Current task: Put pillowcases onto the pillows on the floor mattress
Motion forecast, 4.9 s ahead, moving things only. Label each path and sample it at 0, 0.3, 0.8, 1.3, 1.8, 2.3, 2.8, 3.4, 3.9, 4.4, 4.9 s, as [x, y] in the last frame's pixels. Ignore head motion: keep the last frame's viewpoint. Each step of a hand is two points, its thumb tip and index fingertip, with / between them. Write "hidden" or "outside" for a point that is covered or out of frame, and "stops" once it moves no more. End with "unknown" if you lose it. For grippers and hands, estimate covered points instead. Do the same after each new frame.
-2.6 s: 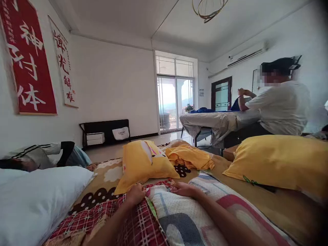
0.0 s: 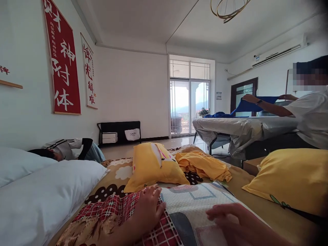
red plaid pillowcase: [120, 219] [120, 217] [124, 214] [123, 221] [113, 237] [129, 228] [134, 239] [141, 230] [133, 221] [125, 236] [128, 238]
white pillow with pink and grey pattern: [200, 212] [203, 218] [209, 216] [211, 225] [214, 229] [222, 229] [215, 235] [213, 237] [202, 231] [200, 224] [198, 214]
left hand: [167, 206]/[165, 194] [165, 215]/[160, 200] [161, 192]/[158, 194] [162, 196]/[161, 202] outside [196, 223]/[195, 232] [169, 208]/[165, 198] [173, 183]/[173, 191] [168, 242]/[172, 230] outside outside
right hand: [213, 213]/[207, 210] [173, 188]/[176, 187] [177, 202]/[179, 204] [175, 192]/[176, 196] outside [179, 245]/outside [224, 212]/[220, 200] [200, 193]/[202, 203] [231, 227]/[227, 214] unknown

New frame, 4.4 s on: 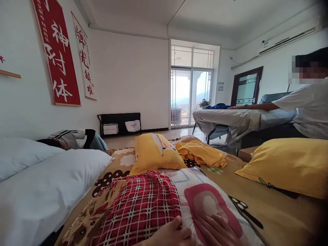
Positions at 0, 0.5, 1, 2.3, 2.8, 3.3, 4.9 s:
red plaid pillowcase: [136, 208] [139, 209] [140, 203] [143, 164] [136, 198] [141, 208] [147, 179]
white pillow with pink and grey pattern: [199, 199] [198, 190] [204, 199] [182, 141] outside [140, 228] hidden
left hand: outside outside/[219, 241] [196, 207]/[196, 202] [142, 127]/[145, 134] outside/[110, 239] outside/[109, 242] [133, 191]/[138, 191]

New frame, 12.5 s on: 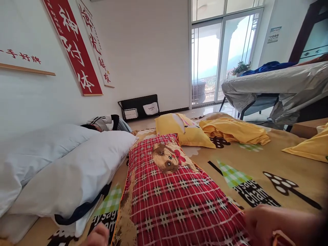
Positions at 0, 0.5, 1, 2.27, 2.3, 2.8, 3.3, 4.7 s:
red plaid pillowcase: [172, 195] [168, 194] [165, 194] [157, 163] [157, 164] [153, 162] [154, 159] [154, 159]
white pillow with pink and grey pattern: hidden hidden [170, 204] [170, 204] [170, 204] [170, 204] [166, 201] [164, 199]

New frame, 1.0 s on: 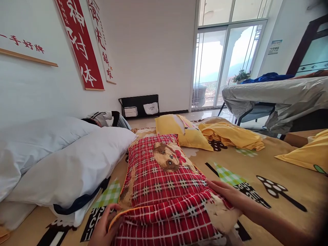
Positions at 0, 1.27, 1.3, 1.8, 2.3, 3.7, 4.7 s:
red plaid pillowcase: [167, 188] [162, 158] [158, 160] [156, 158] [158, 154] stops
white pillow with pink and grey pattern: [172, 205] [172, 205] [172, 205] [172, 205] [166, 195] [164, 193] [161, 180]
left hand: [124, 211]/[125, 202] [109, 163]/[107, 168] unknown
right hand: [205, 180]/[204, 188] [198, 134]/[199, 140] [195, 133]/[197, 139] [195, 147]/[194, 146] [200, 196]/[186, 198] [170, 183]/[167, 179] [158, 199]/[157, 197]

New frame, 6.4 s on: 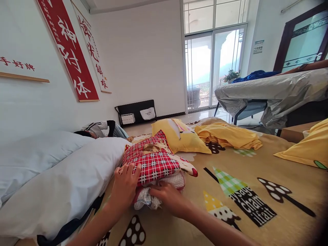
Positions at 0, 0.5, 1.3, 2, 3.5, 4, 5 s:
red plaid pillowcase: [151, 161] [146, 165] [145, 157] [144, 168] [245, 150] [211, 192] hidden
white pillow with pink and grey pattern: [156, 189] [164, 180] [163, 175] [164, 176] [141, 175] [159, 185] hidden
left hand: [130, 176]/[139, 166] [135, 190]/[138, 196] [135, 173]/[139, 171] [162, 183]/[164, 184] [114, 178]/[113, 175] [143, 147]/[139, 154] unknown
right hand: [160, 200]/[152, 199] [153, 189]/[151, 191] [174, 193]/[171, 176] [156, 191]/[152, 185] [154, 123]/[149, 127] [161, 164]/[159, 161] unknown

